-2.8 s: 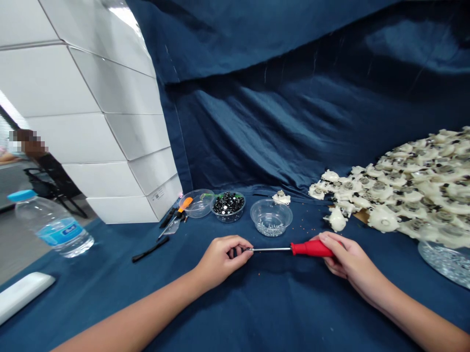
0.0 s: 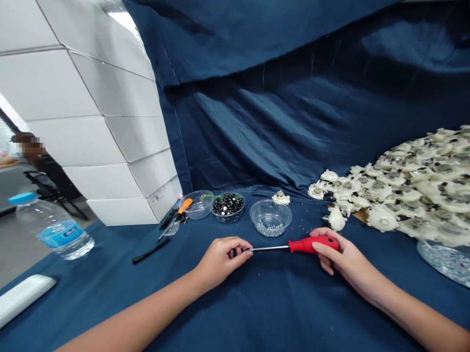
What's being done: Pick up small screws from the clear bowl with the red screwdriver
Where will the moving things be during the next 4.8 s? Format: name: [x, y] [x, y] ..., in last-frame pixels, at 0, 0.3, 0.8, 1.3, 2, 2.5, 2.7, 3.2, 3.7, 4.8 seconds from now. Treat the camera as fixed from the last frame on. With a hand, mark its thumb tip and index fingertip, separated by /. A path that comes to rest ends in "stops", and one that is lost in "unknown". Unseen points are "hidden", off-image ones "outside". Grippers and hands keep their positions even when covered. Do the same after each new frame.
right hand: [313, 238]/[313, 237] [315, 239]/[315, 232] [319, 233]/[313, 236] [319, 230]/[316, 241] [317, 241]/[318, 242] [317, 233]/[324, 250] [320, 238]/[321, 243] [317, 233]/[323, 250] [321, 234]/[326, 251] [321, 231]/[329, 255]

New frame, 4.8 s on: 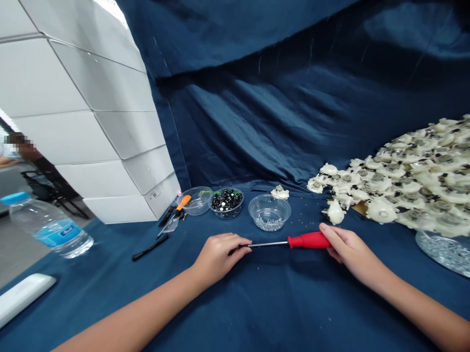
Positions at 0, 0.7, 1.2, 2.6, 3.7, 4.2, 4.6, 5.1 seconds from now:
right hand: [319, 224]/[326, 248] [315, 230]/[320, 244] [315, 228]/[319, 244] [316, 236]/[317, 240] [314, 230]/[331, 257] [317, 228]/[328, 251] [318, 237]/[317, 238] [310, 235]/[309, 235]

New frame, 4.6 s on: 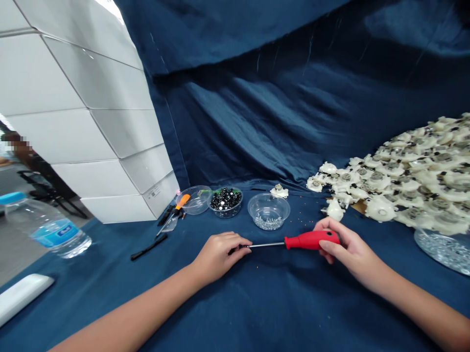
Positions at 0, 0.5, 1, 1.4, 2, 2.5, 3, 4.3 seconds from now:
red screwdriver: [297, 242] [296, 244] [311, 220] [306, 233] [301, 236] [308, 226] [297, 239] [299, 245]
small black part: [235, 250] [237, 251] [237, 251] [240, 252] [238, 249] [237, 246] [234, 240] [232, 243]
left hand: [250, 250]/[253, 247] [250, 251]/[250, 250] [251, 252]/[252, 252] [251, 255]/[255, 252] [248, 249]/[253, 248] [246, 246]/[251, 242] [247, 241]/[250, 236] [250, 246]/[248, 245]
right hand: [317, 236]/[316, 237] [309, 234]/[308, 234] [324, 230]/[322, 214] [317, 242]/[312, 228] [311, 247]/[303, 229] [319, 237]/[312, 221] [316, 243]/[304, 232] [317, 243]/[306, 237]

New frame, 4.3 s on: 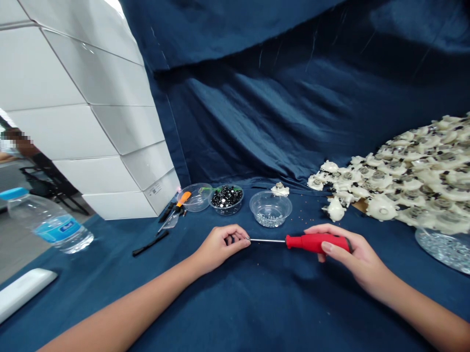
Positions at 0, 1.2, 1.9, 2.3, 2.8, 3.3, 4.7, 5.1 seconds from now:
red screwdriver: [300, 242] [301, 243] [300, 240] [314, 215] [309, 228] [302, 239] [309, 239] [315, 228]
small black part: [233, 240] [233, 242] [236, 243] stops
clear bowl of small screws: [270, 209] [270, 209] [270, 209] [270, 209] [273, 210] [272, 212] [267, 220] [269, 220]
left hand: [251, 243]/[249, 242] [253, 244]/[249, 248] [249, 245]/[251, 241] [249, 246]/[251, 241] [251, 246]/[254, 246] [251, 246]/[253, 246] [250, 246]/[259, 237] [247, 245]/[251, 239]
right hand: [318, 241]/[307, 234] [320, 242]/[308, 236] [319, 233]/[309, 233] [331, 223]/[326, 212] [318, 235]/[314, 224] [305, 251]/[298, 234] [317, 250]/[309, 233] [327, 232]/[318, 222]

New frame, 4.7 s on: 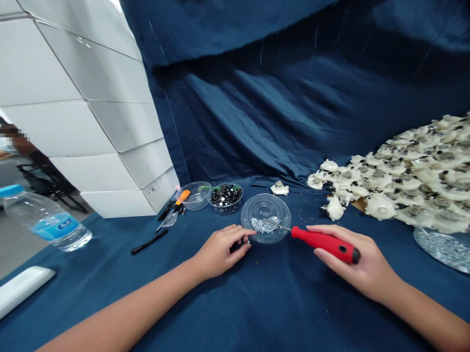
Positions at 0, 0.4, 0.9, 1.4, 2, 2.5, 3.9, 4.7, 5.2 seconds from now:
red screwdriver: [308, 238] [314, 226] [308, 234] [301, 240] [314, 225] [313, 229] [305, 241] stops
left hand: [249, 245]/[258, 236] [246, 244]/[250, 238] [246, 242]/[254, 239] [249, 244]/[255, 241] [246, 241]/[252, 232] [247, 241]/[252, 240] [253, 244]/[255, 243] [254, 247]/[255, 245] [256, 254]/[256, 250]
right hand: [316, 249]/[309, 232] [326, 231]/[317, 221] [324, 226]/[308, 225] [316, 235]/[302, 231] [333, 221]/[313, 218] [321, 233]/[313, 223] [323, 240]/[308, 232] [315, 238]/[318, 240] [317, 224]/[326, 247]

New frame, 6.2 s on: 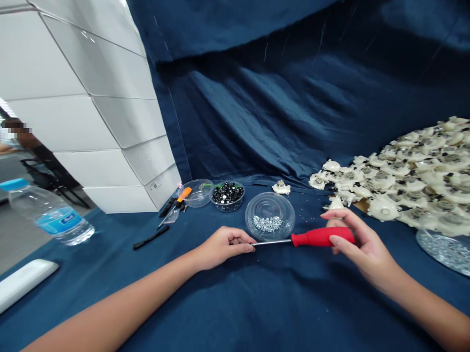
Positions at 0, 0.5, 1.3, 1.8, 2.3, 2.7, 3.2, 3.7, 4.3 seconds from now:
right hand: [328, 233]/[322, 219] [325, 226]/[321, 217] [328, 227]/[317, 221] [329, 229]/[321, 213] [331, 231]/[320, 218] [329, 221]/[319, 231] [328, 232]/[324, 212] [346, 220]/[320, 218] [333, 226]/[322, 212]

